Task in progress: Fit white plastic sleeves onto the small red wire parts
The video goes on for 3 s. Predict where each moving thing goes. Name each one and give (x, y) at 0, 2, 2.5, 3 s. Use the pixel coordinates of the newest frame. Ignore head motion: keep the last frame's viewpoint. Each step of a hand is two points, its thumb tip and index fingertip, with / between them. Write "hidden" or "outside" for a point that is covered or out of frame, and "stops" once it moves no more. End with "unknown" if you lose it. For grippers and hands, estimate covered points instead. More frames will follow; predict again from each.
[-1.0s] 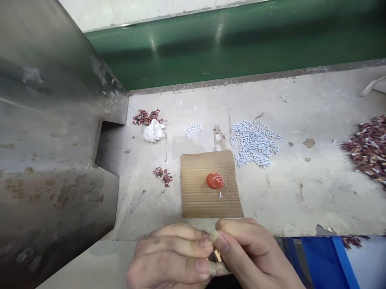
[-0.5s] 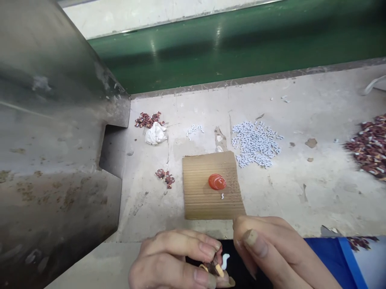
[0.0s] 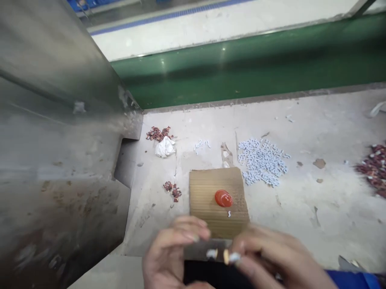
small red wire part: (222, 255) (306, 86) stops
white plastic sleeve: hidden (280, 229) (265, 231) (252, 232)
left hand: (201, 270)/(187, 232) (170, 212)/(177, 210) outside/(246, 281) (192, 246)/(205, 226)
right hand: (245, 225)/(241, 229) (280, 218)/(279, 234) unknown

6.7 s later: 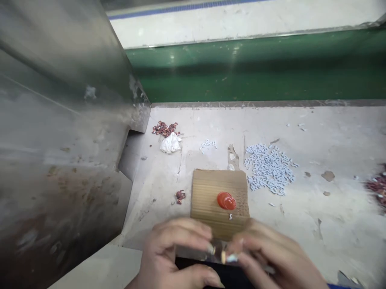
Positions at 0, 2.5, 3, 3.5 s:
small red wire part: (220, 253) (334, 97) stops
small red wire part: hidden (188, 262) (186, 256) (182, 257)
white plastic sleeve: hidden (227, 259) (218, 252) (224, 246)
left hand: (211, 263)/(204, 240) (229, 267)/(226, 263) (220, 262)/(223, 254) (211, 258)/(211, 238)

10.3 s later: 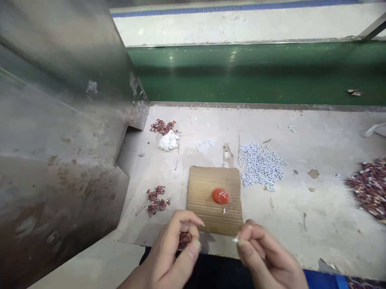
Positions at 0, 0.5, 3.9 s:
small red wire part: (185, 239) (177, 233) hidden
left hand: (195, 237)/(201, 228) (180, 233)/(181, 225) (186, 255)/(179, 229)

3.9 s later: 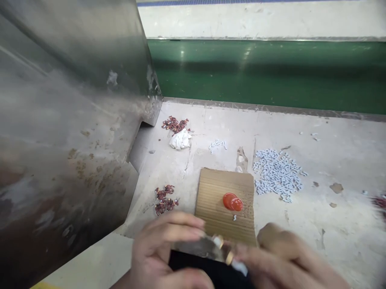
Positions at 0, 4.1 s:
left hand: (203, 264)/(196, 236) (188, 225)/(193, 226)

